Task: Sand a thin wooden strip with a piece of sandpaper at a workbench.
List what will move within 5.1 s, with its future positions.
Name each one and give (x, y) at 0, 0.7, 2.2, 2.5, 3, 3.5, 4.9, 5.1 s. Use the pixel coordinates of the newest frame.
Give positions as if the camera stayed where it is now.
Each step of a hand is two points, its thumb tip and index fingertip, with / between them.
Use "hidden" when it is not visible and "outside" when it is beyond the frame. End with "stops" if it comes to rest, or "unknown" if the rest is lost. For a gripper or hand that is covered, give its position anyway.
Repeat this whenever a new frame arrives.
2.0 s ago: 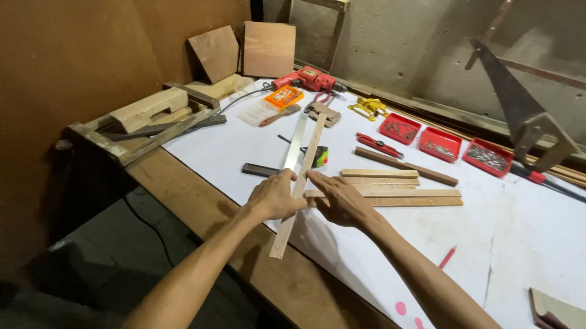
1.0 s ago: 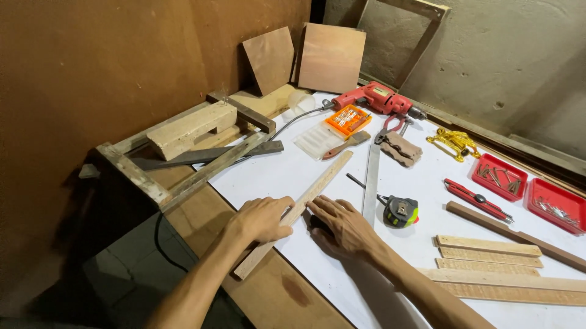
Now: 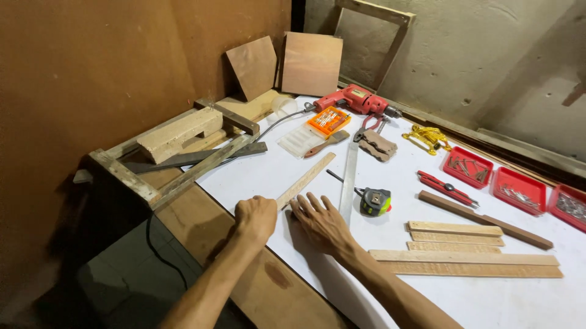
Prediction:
pale thin wooden strip: (282, 201) (417, 205) stops
tan thin wooden strip: (464, 258) (473, 262) (525, 274) outside outside outside outside outside
left hand: (269, 217)/(261, 221) (419, 273)/(413, 254) (575, 300)/(550, 295) outside outside outside outside outside
right hand: (304, 221)/(294, 200) (452, 274)/(445, 246) outside outside outside outside outside outside

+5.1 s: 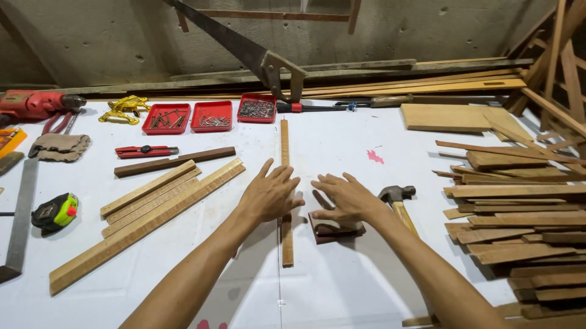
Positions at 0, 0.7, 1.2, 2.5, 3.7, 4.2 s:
folded piece of sandpaper: (336, 228) (323, 209) (287, 227) (284, 144) (284, 220) (284, 201)
left hand: (305, 204)/(297, 179) (315, 230)/(322, 207) (283, 244)/(282, 224) (275, 143)/(278, 138) (274, 237)/(278, 210) (284, 219)/(285, 198)
right hand: (313, 220)/(314, 182) (328, 227)/(325, 204) (293, 245)/(290, 230) (289, 145)/(285, 142) (291, 224)/(285, 208) (281, 230)/(291, 174)

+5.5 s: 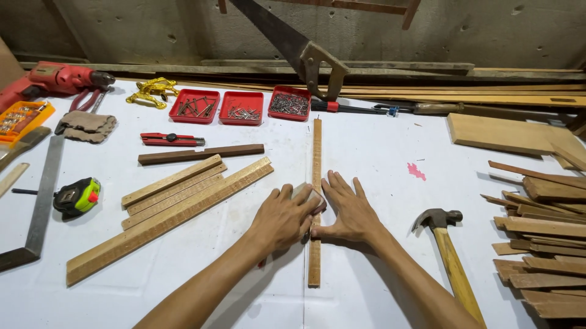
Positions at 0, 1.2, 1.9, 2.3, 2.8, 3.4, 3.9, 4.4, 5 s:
tan thin wooden strip: (317, 194) (317, 206) (318, 209) (316, 210) (317, 210) (315, 204) (315, 213) (318, 208) (318, 214)
folded piece of sandpaper: (309, 198) (310, 188) (311, 162) (308, 164) (310, 179) (309, 159) (308, 184) (310, 152) (309, 189)
left hand: (311, 217)/(314, 200) (309, 205)/(313, 192) (310, 179)/(316, 163) (310, 179)/(316, 164) (312, 196)/(316, 182) (310, 175)/(317, 160) (309, 203)/(314, 187) (313, 165)/(317, 154) (310, 208)/(315, 192)
right hand: (310, 237)/(326, 182) (308, 221)/(324, 169) (310, 213)/(327, 160) (309, 213)/(326, 159) (311, 214)/(328, 164) (310, 212)/(330, 159) (310, 216)/(326, 164) (311, 212)/(331, 159) (312, 217)/(326, 164)

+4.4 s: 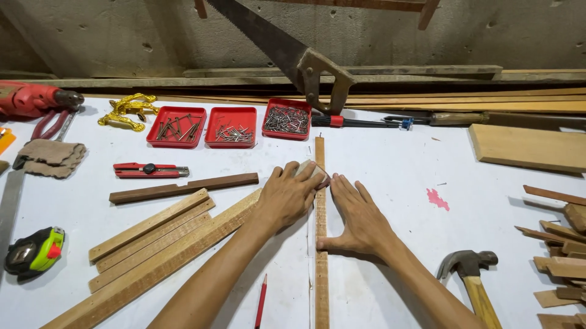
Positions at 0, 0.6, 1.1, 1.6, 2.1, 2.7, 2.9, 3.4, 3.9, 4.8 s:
tan thin wooden strip: (321, 228) (322, 242) (324, 223) (324, 241) (321, 252) (324, 249) stops
folded piece of sandpaper: (312, 175) (313, 224) (318, 168) (313, 223) (313, 297) (314, 243) (314, 259) (317, 254) (316, 229) (316, 226)
left hand: (315, 191)/(320, 177) (315, 248)/(319, 226) (318, 184)/(324, 171) (315, 243)/(321, 227) outside/(327, 301) (319, 266)/(326, 242) (321, 284)/(326, 263) (320, 281)/(328, 257) (322, 251)/(329, 231) (321, 248)/(328, 226)
right hand: (315, 250)/(337, 181) (316, 255)/(330, 188) (317, 247)/(339, 179) (318, 251)/(333, 194) (326, 327)/(336, 249) (323, 320)/(340, 235) (324, 319)/(333, 238) (324, 320)/(340, 233) (325, 312)/(344, 226) (327, 319)/(343, 229)

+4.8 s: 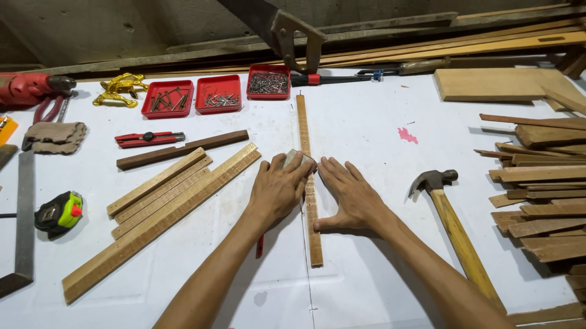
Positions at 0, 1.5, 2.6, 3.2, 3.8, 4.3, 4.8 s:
folded piece of sandpaper: (299, 164) (298, 212) (299, 199) (298, 171) (301, 154) (310, 207) (319, 249)
left hand: (305, 180)/(310, 163) (304, 233)/(308, 211) (306, 220)/(308, 199) (305, 190)/(307, 173) (301, 168)/(302, 152) (290, 192)/(302, 194) (312, 259)/(325, 247)
right hand: (314, 234)/(323, 165) (313, 237)/(315, 176) (313, 237)/(324, 171) (309, 233)/(323, 166) (311, 229)/(324, 164) (329, 225)/(329, 186) (335, 255)/(329, 250)

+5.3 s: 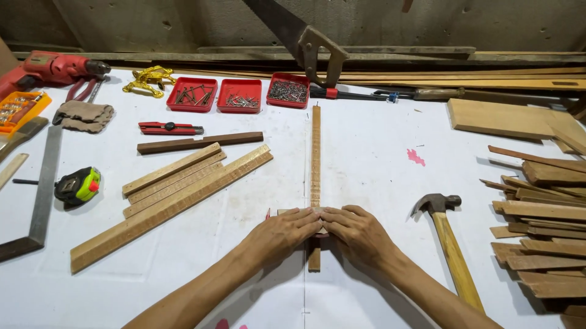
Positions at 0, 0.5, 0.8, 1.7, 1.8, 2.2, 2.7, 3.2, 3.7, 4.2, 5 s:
folded piece of sandpaper: (313, 222) (316, 168) (315, 144) (315, 157) (312, 166) (303, 218) (307, 221) (307, 199) (307, 219) (307, 202) (308, 184)
left hand: (303, 231)/(319, 223) (304, 175)/(318, 168) (308, 154)/(321, 144) (309, 168)/(322, 154) (304, 176)/(319, 158) (295, 234)/(319, 215) (302, 247)/(312, 222) (308, 220)/(313, 204) (303, 247)/(315, 220) (304, 225)/(317, 205) (314, 207)/(318, 186)
right hand: (326, 236)/(321, 226) (321, 180)/(320, 173) (326, 158)/(321, 149) (327, 164)/(323, 157) (329, 171)/(322, 162) (327, 215)/(319, 204) (324, 248)/(320, 232) (318, 275)/(322, 205) (318, 270)/(323, 200) (315, 271)/(331, 189) (314, 271)/(329, 187)

